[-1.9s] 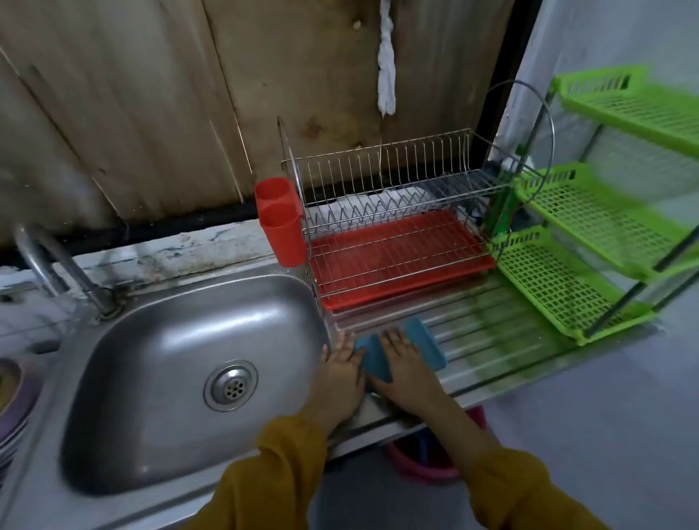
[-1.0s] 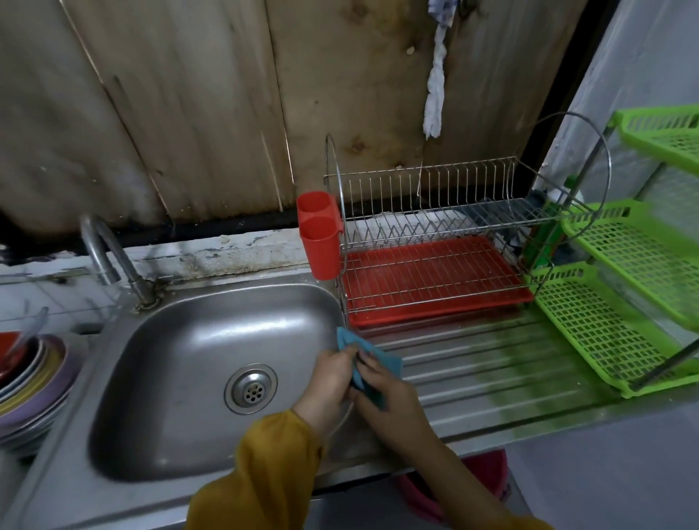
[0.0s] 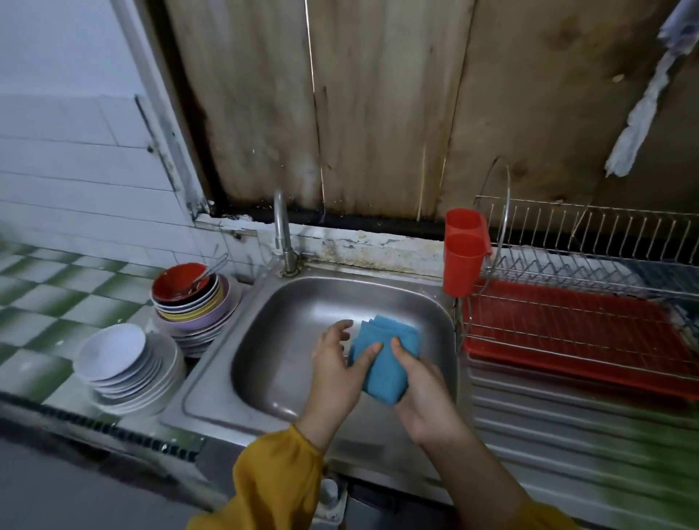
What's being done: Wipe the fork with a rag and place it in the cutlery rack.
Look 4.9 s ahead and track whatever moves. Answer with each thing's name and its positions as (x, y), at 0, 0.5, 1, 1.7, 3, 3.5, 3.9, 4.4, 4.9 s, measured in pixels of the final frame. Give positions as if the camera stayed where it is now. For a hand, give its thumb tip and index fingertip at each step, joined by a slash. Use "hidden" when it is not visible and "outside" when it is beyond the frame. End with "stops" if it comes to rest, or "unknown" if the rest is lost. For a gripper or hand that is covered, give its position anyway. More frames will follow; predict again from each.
blue rag: (386, 358) (342, 368) (314, 375) (313, 361) (299, 337) (304, 349) (283, 351) (223, 330) (200, 316)
left hand: (373, 344)/(356, 322) (343, 374)/(339, 363) (319, 375)/(312, 368) (316, 376)/(308, 360) (301, 342)/(293, 329) (289, 347)/(273, 330) (269, 339)/(264, 321) (173, 289)/(181, 285) (178, 288)/(180, 281)
right hand: (388, 341)/(378, 336) (344, 378)/(342, 303) (332, 378)/(304, 345) (320, 361)/(315, 349) (299, 357)/(296, 310) (299, 356)/(309, 333) (285, 348)/(276, 337) (225, 324)/(220, 315) (203, 315)/(199, 301)

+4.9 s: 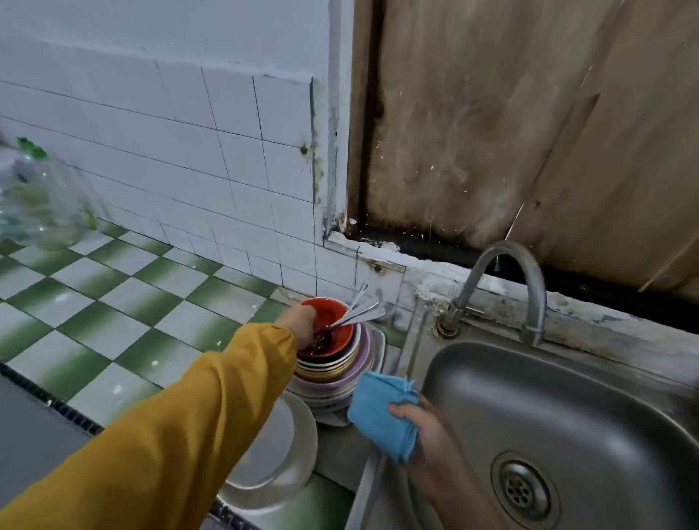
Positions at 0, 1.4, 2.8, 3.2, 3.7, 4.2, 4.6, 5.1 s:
blue rag: (383, 413) (400, 383) (448, 489) (464, 435) (477, 369) (480, 394) (437, 441) (462, 459)
metal fork: (347, 317) (384, 318) (421, 392) (432, 414) (443, 424) (409, 416) (428, 417) (427, 446)
left hand: (314, 335)/(313, 322) (377, 385)/(394, 379) (409, 478)/(398, 387) (417, 486)/(379, 375) (405, 465)/(408, 376) (363, 469)/(360, 386) (398, 447)/(362, 355) (399, 427)/(400, 423)
right hand: (385, 411)/(380, 388) (389, 380)/(387, 350) (429, 463)/(421, 439) (441, 431)/(431, 393) (453, 343)/(450, 333) (471, 376)/(467, 352) (406, 432)/(407, 407) (432, 484)/(431, 471)

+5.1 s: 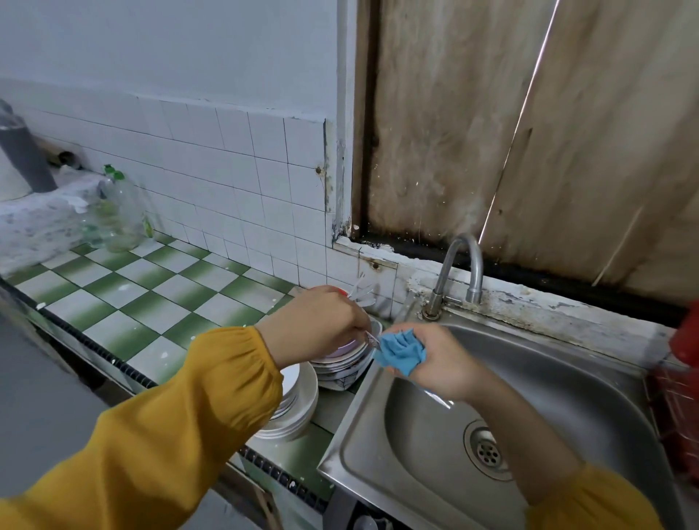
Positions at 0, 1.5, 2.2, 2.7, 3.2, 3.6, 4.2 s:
blue rag: (401, 351) (435, 320) (413, 308) (430, 276) (407, 293) (421, 275) (414, 314)
metal fork: (380, 345) (397, 337) (373, 333) (376, 321) (365, 320) (353, 298) (366, 316)
left hand: (362, 330)/(364, 333) (376, 360)/(395, 333) (360, 361)/(378, 332) (350, 347)/(372, 323) (342, 341)/(364, 314) (324, 328)/(346, 302) (333, 325)/(354, 309)
right hand: (383, 370)/(378, 353) (408, 296)/(426, 307) (379, 324)/(394, 297) (403, 269)/(419, 263) (378, 293)/(390, 282) (400, 287)/(406, 244) (415, 314)/(411, 298)

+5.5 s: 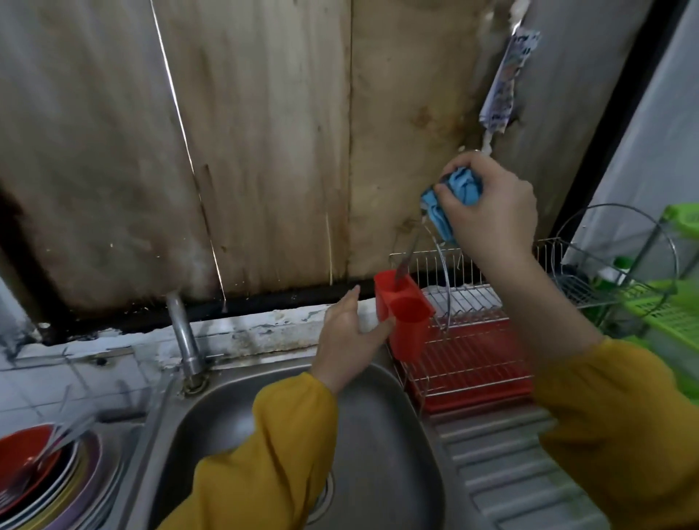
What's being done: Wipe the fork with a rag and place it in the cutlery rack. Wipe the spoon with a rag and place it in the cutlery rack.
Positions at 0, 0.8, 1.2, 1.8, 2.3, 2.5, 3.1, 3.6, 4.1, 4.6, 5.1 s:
blue rag: (450, 199) (421, 224) (363, 315) (125, 486) (53, 522) (36, 505) (94, 483) (149, 486) (154, 486) (163, 433) (180, 413)
metal fork: (410, 254) (364, 255) stops
metal fork: hidden hidden hidden hidden (61, 434) (62, 435) (31, 429) (31, 415) (142, 421) (172, 435) (159, 457)
left hand: (392, 315)/(356, 282) (422, 310)/(380, 275) (330, 346)/(322, 329) (27, 474)/(37, 449) (21, 485)/(35, 472) (22, 482)/(29, 470) outside (37, 481)/(39, 474) (129, 499)/(135, 485) (134, 491)/(132, 497) (128, 509)/(128, 516)
right hand: (441, 179)/(445, 174) (411, 215)/(409, 207) (347, 294)/(351, 283) (114, 489)/(105, 465) (42, 487)/(44, 493) outside/(21, 509) (83, 495)/(82, 474) (130, 504)/(134, 466) (126, 486)/(140, 435) (151, 416)/(159, 415) (168, 406)/(192, 363)

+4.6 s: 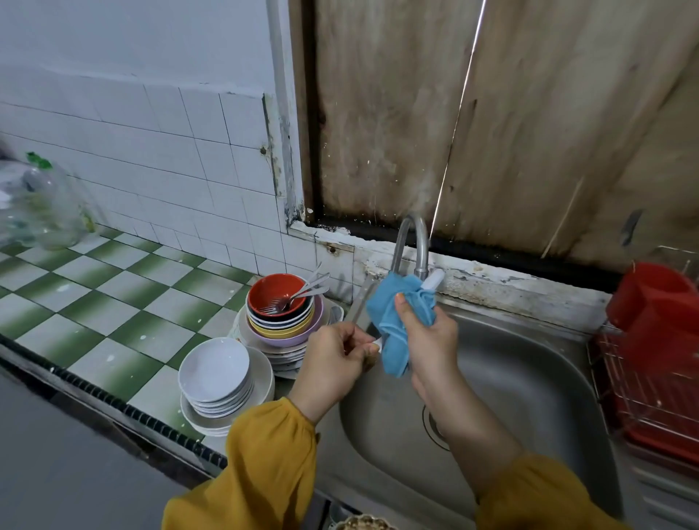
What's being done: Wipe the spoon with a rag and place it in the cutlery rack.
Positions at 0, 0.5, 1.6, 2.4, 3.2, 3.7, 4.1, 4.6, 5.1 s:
blue rag: (399, 315) (418, 306) (397, 316) (415, 326) (461, 327) (423, 292) (469, 289) (542, 293) (581, 337)
metal fork: (404, 319) (396, 330) (408, 295) (388, 304) (382, 304) (428, 280) (429, 306) (409, 305) (517, 313)
left hand: (371, 342)/(372, 345) (368, 352)/(371, 356) (383, 340)/(389, 339) (364, 286)/(367, 284) (338, 280)/(342, 281) (392, 312)/(396, 317) (393, 335)/(395, 340) (361, 325)/(365, 329) (458, 331)/(463, 323)
right hand: (395, 299)/(399, 301) (411, 297)/(438, 273) (385, 313)/(418, 277) (418, 334)/(397, 323) (462, 345)/(442, 318) (393, 303)/(402, 285) (447, 276)/(479, 270) (529, 262)/(558, 245) (576, 287)/(582, 293)

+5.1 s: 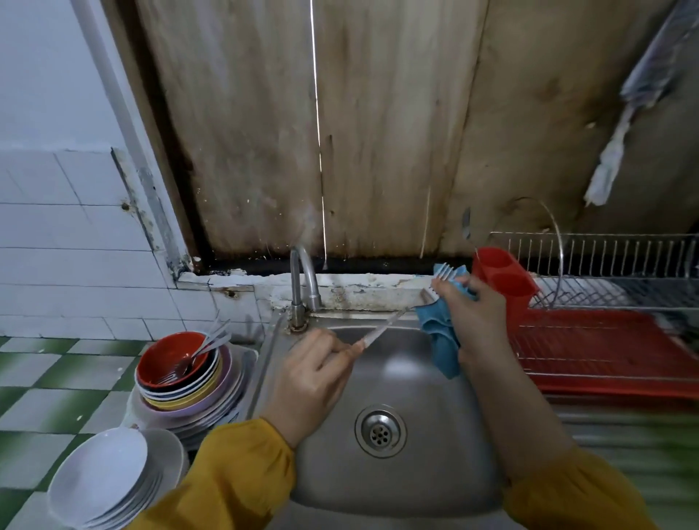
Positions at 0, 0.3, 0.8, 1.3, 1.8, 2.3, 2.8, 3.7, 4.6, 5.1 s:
blue rag: (443, 322) (502, 232) (515, 158) (542, 196) (445, 237) (285, 370) (227, 340) (247, 358) (313, 384) (336, 381)
metal fork: (400, 314) (455, 262) (500, 206) (477, 240) stops
metal utensil with patterned handle: hidden hidden hidden hidden hidden hidden (211, 341) (199, 318) (311, 332) (329, 334)
left hand: (350, 346)/(351, 338) (424, 345)/(420, 300) (516, 286)/(484, 247) (513, 293)/(483, 255) (425, 303)/(420, 273) (240, 382)/(246, 362) (184, 361)/(190, 358) (187, 341)/(187, 346) (299, 380)/(304, 379) (313, 379)/(322, 385)
right hand: (431, 281)/(436, 286) (472, 218)/(485, 226) (496, 175)/(504, 163) (498, 198)/(492, 196) (422, 229)/(419, 227) (266, 367)/(262, 364) (218, 337)/(218, 309) (228, 342)/(263, 302) (297, 382)/(298, 363) (322, 352)/(327, 354)

